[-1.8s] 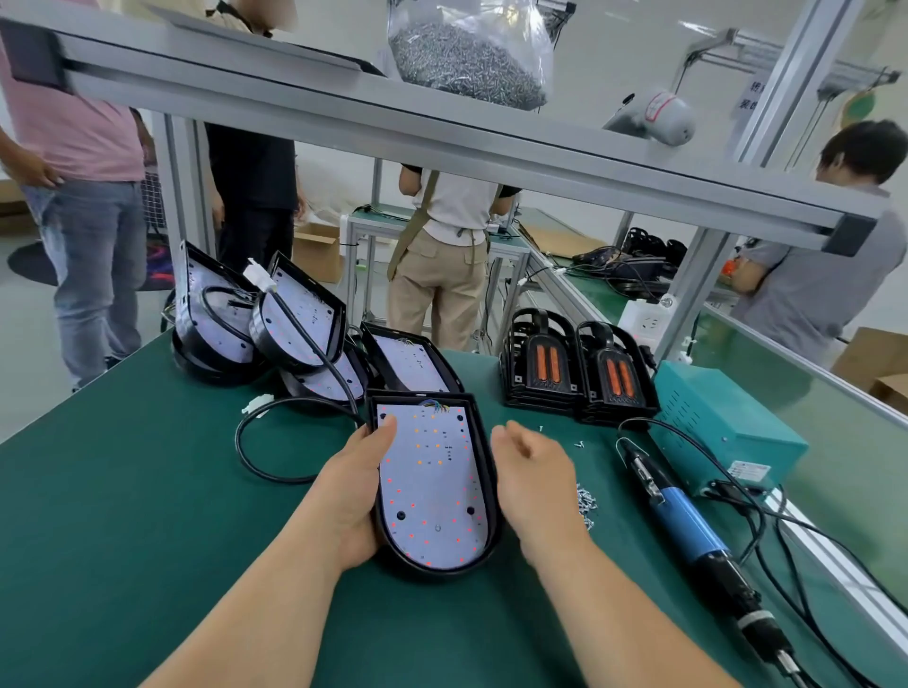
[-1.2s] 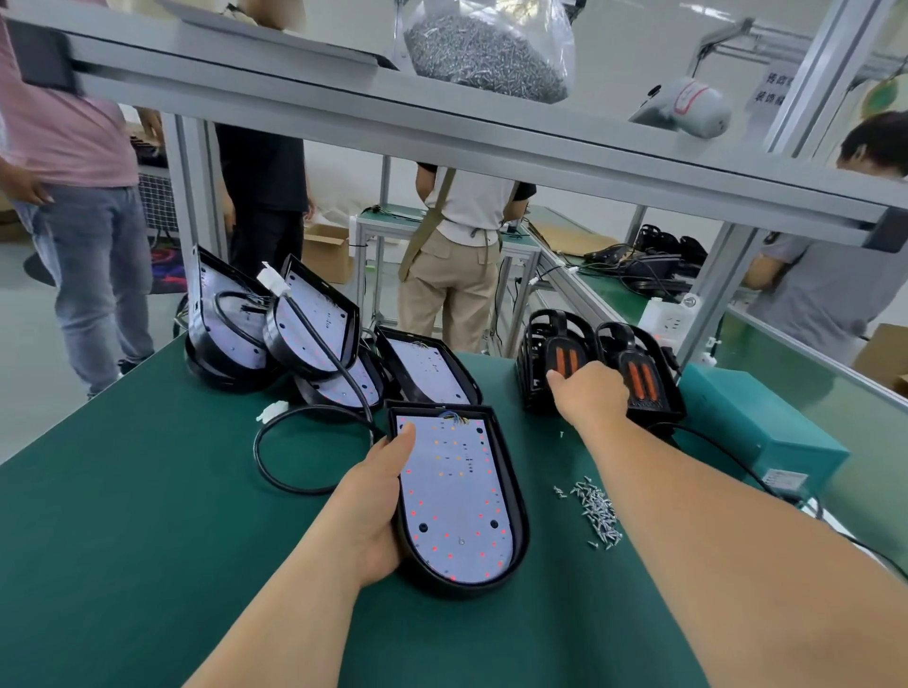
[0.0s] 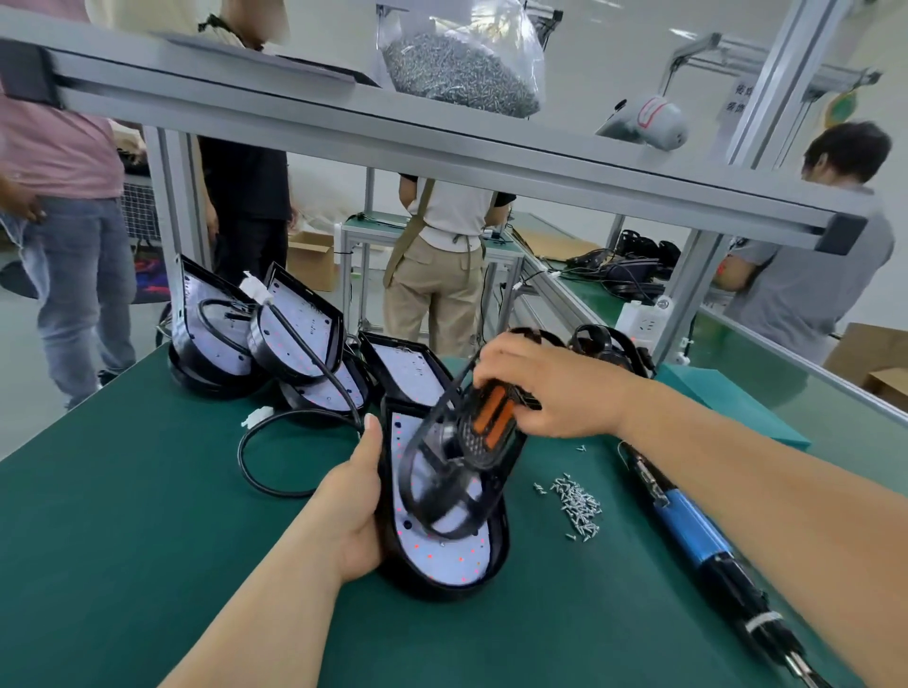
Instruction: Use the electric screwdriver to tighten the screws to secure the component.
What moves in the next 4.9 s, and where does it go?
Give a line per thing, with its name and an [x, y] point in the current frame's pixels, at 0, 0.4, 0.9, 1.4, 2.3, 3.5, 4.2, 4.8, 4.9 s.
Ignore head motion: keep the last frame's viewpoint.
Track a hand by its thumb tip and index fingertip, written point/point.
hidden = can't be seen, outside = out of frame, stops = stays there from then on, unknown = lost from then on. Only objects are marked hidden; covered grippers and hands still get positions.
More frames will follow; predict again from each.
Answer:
black lamp housing with LED board and cable: [444, 499] [442, 493] [440, 487] [447, 486] [434, 433] [454, 530] [446, 524] [445, 535] [442, 537]
black cover frame with orange reflectors: [465, 443] [440, 482] [443, 480] [453, 479] [438, 428] [461, 519] [452, 515] [448, 522] [445, 526]
left hand: [380, 409]/[438, 442] [426, 455]/[430, 436] [422, 443]/[427, 417] [435, 451]/[427, 413] [450, 457]/[445, 432] [392, 397]/[455, 445] [440, 460]/[443, 451] [342, 405]/[394, 422] [314, 406]/[344, 406]
right hand: [516, 408]/[470, 382] [468, 418]/[430, 389] [491, 443]/[447, 460] [495, 445]/[462, 461] [449, 494]/[471, 455] [464, 479]/[455, 468] [438, 514]/[458, 470] [439, 520]/[454, 483] [435, 524]/[457, 483]

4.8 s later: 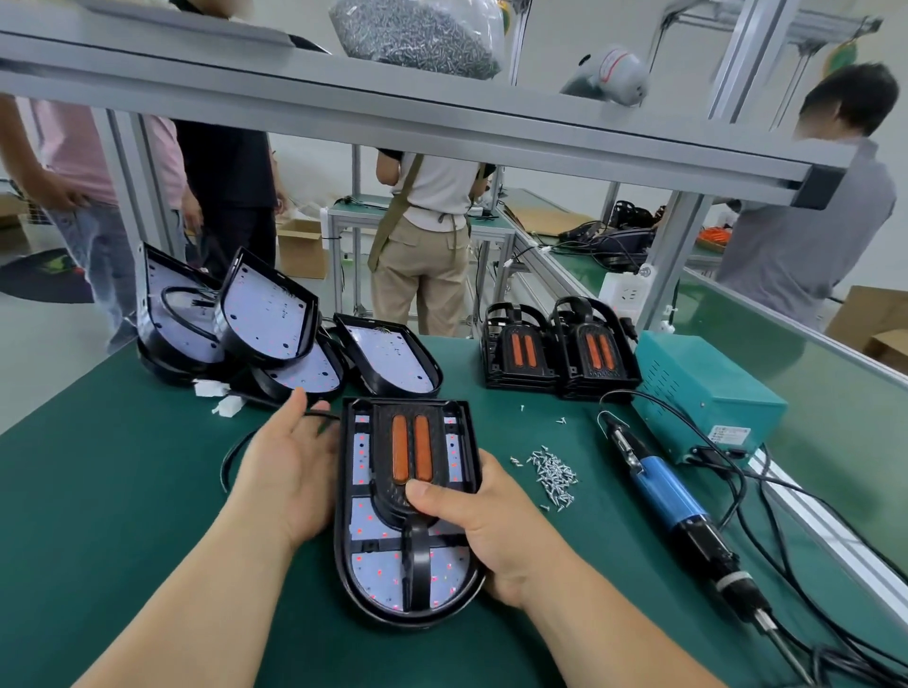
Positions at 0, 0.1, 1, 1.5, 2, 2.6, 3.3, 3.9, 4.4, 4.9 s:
black lamp housing with LED board and cable: [411, 511] [409, 513] [436, 518] [442, 544] [442, 551] [451, 561] stops
black cover frame with orange reflectors: [411, 498] [408, 502] [438, 507] [446, 533] [449, 541] [477, 565] stops
blue and black electric screwdriver: [678, 511] [678, 511] [678, 511] [682, 484] [677, 461] [710, 460] [790, 465] [735, 454] stops
left hand: [307, 387]/[363, 402] [279, 390]/[310, 387] [439, 487]/[414, 438] [446, 501]/[389, 413] [448, 511]/[389, 421] [544, 492]/[547, 471] [553, 452]/[554, 459] [538, 441]/[549, 463] [537, 439]/[549, 463] [534, 439]/[544, 468]
right hand: [404, 496]/[423, 460] [400, 500]/[425, 460] [625, 426]/[672, 464] [638, 455]/[671, 472] [677, 397]/[664, 414] [731, 400]/[697, 418] [807, 405]/[764, 418] [731, 398]/[721, 408] [733, 396]/[723, 415] [731, 394]/[729, 409]

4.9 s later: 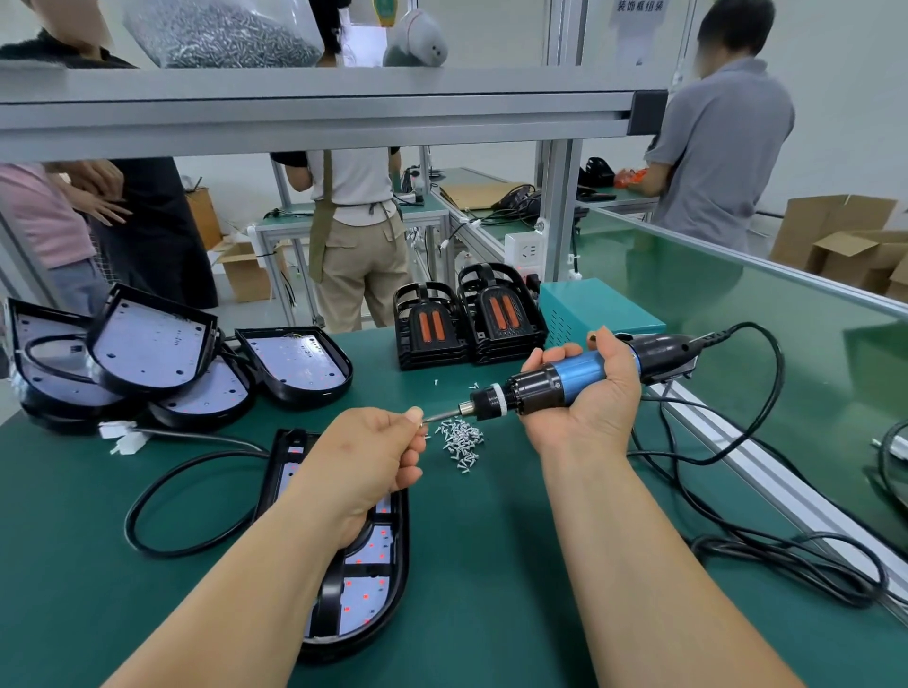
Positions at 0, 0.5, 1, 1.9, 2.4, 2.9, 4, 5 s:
black lamp housing with LED board and cable: [336, 542] [336, 542] [336, 542] [336, 542] [332, 536] [339, 500] [350, 495] [347, 503]
black cover frame with orange reflectors: [342, 542] [342, 542] [342, 542] [342, 542] [331, 520] [337, 489] [352, 487] [348, 492]
blue and black electric screwdriver: [570, 377] [566, 373] [569, 338] [579, 353] [529, 368] [552, 348] [532, 359] [486, 358]
small silver screw: [423, 420] [419, 424] [410, 418] [414, 416] [387, 453] [391, 418] [395, 433] [375, 451]
left hand: [416, 409]/[424, 434] [413, 406]/[419, 436] [405, 397]/[412, 428] [349, 364]/[353, 375] [338, 497]/[351, 505] [343, 477]/[338, 423] [356, 470]/[357, 432] [350, 482]/[357, 468]
right hand: [587, 326]/[581, 341] [582, 318]/[579, 338] [580, 288]/[581, 258] [577, 293]/[575, 304] [511, 313]/[526, 321] [548, 294]/[551, 301] [513, 310]/[529, 316] [458, 315]/[473, 327]

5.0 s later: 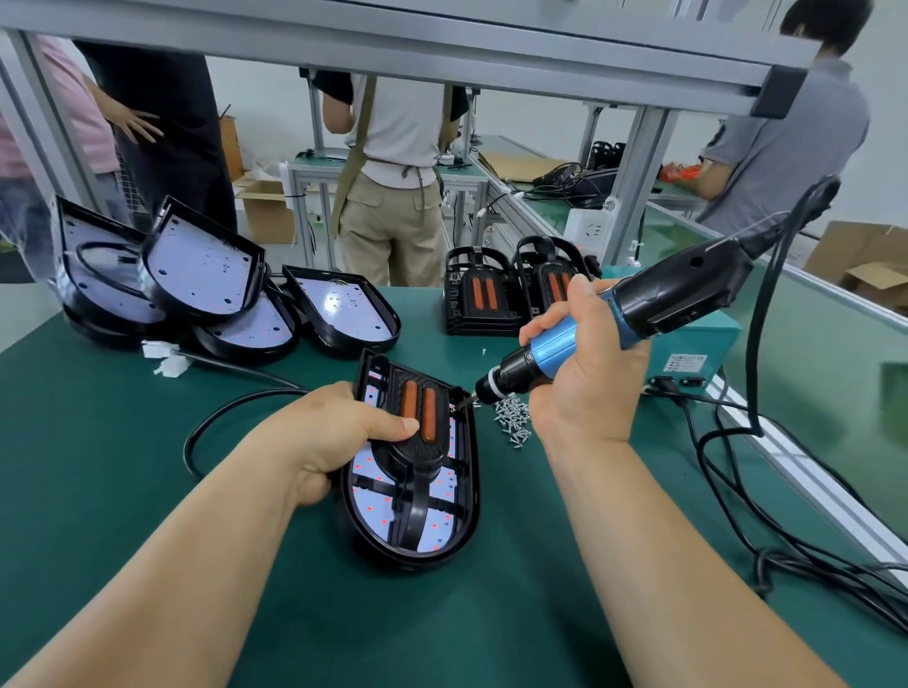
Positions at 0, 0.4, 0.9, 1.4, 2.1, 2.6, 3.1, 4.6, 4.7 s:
black cover frame with orange reflectors: [413, 450] [414, 449] [413, 450] [414, 450] [437, 449] stops
blue and black electric screwdriver: [589, 333] [591, 333] [592, 336] [594, 342] [637, 405] [653, 410] [655, 409] [650, 400] [651, 400]
left hand: [407, 439]/[414, 426] [408, 441]/[411, 428] [409, 440]/[419, 434] [407, 438]/[413, 427] [435, 389]/[428, 369] [484, 423]/[491, 435] [502, 412]/[503, 417] [507, 360]/[504, 376] [509, 360]/[504, 376]
right hand: [562, 282]/[583, 297] [567, 282]/[583, 300] [568, 285]/[584, 305] [575, 291]/[593, 306] [668, 358]/[647, 377] [674, 364]/[654, 383] [680, 365]/[657, 383] [684, 359]/[660, 375] [685, 358]/[662, 374]

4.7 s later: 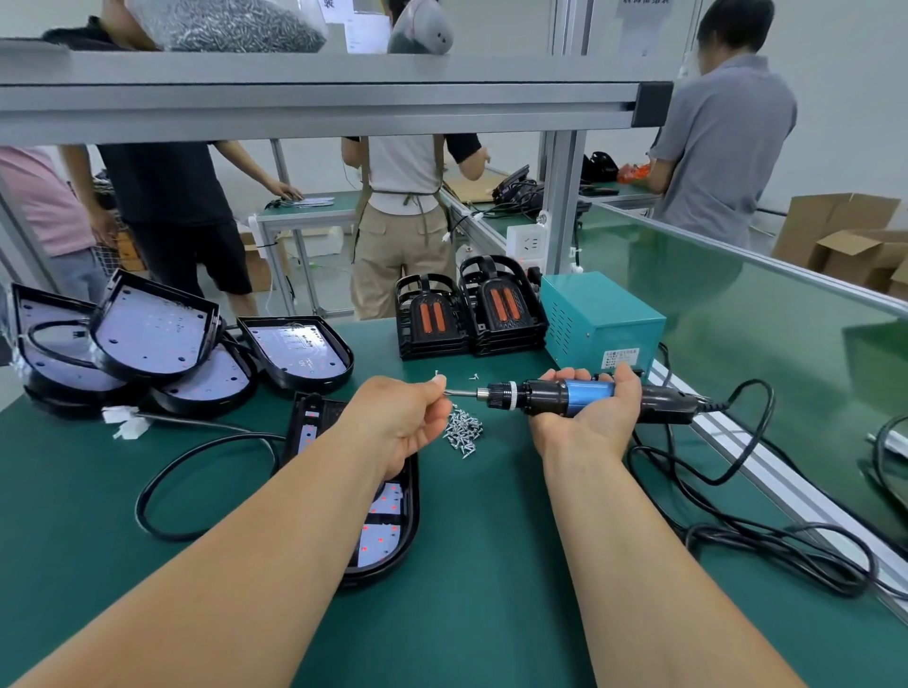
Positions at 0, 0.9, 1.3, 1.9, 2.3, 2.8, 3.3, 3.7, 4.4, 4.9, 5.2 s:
black lamp housing with LED board and cable: [355, 487] [355, 487] [317, 488] [341, 436] [341, 422] [345, 426] [346, 426] [346, 435] stops
black cover frame with orange reflectors: [359, 479] [359, 479] [313, 475] [334, 427] [333, 415] [337, 421] [339, 421] [334, 425] [321, 426] stops
blue and black electric screwdriver: [585, 399] [584, 398] [565, 396] [525, 379] [489, 370] [491, 365] [473, 367] [441, 377] [337, 367] [347, 365] [357, 363]
small silver screw: [444, 392] [445, 396] [420, 408] [369, 440] [321, 463] [321, 466] [311, 468] [288, 472] [235, 481] [242, 481] [248, 478]
left hand: [445, 379]/[441, 395] [462, 360]/[423, 359] [323, 424]/[261, 406] [327, 435]/[333, 413] [299, 399]/[331, 387] [308, 399]/[341, 387] [308, 395]/[341, 386] [298, 401]/[333, 398] [292, 404]/[338, 406] stops
right hand: [608, 354]/[591, 372] [605, 351]/[590, 372] [588, 345]/[575, 367] [540, 321]/[529, 345] [485, 313]/[480, 324] [477, 313]/[480, 318] [456, 318]/[462, 323] [424, 326]/[432, 333] [293, 332]/[310, 315] [307, 326]/[323, 317] [318, 324]/[336, 320]

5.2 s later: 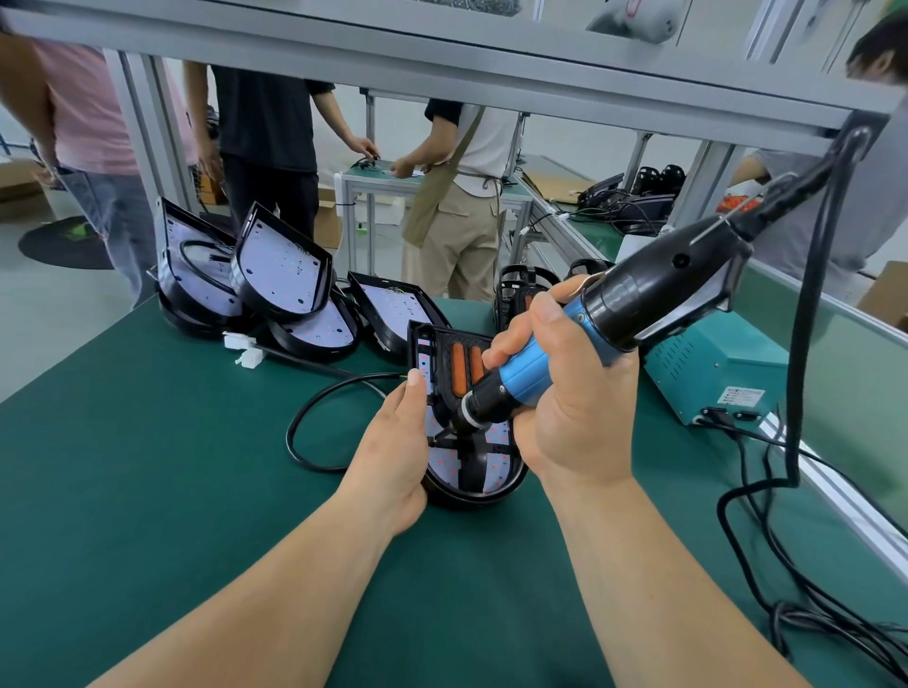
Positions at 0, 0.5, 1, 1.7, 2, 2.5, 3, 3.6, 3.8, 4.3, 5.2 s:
blue and black electric screwdriver: [563, 350] [565, 352] [572, 353] [588, 361] [593, 368] [593, 376] [596, 381] [626, 398] [633, 404] [641, 424] [635, 437]
right hand: [535, 302]/[548, 302] [534, 303]/[552, 305] [547, 308]/[558, 299] [570, 314]/[579, 317] [580, 315]/[589, 322] [589, 319]/[597, 332] [598, 325]/[600, 343] [648, 340]/[636, 365] [645, 347]/[634, 374] [644, 369]/[636, 392] [615, 422]/[635, 429]

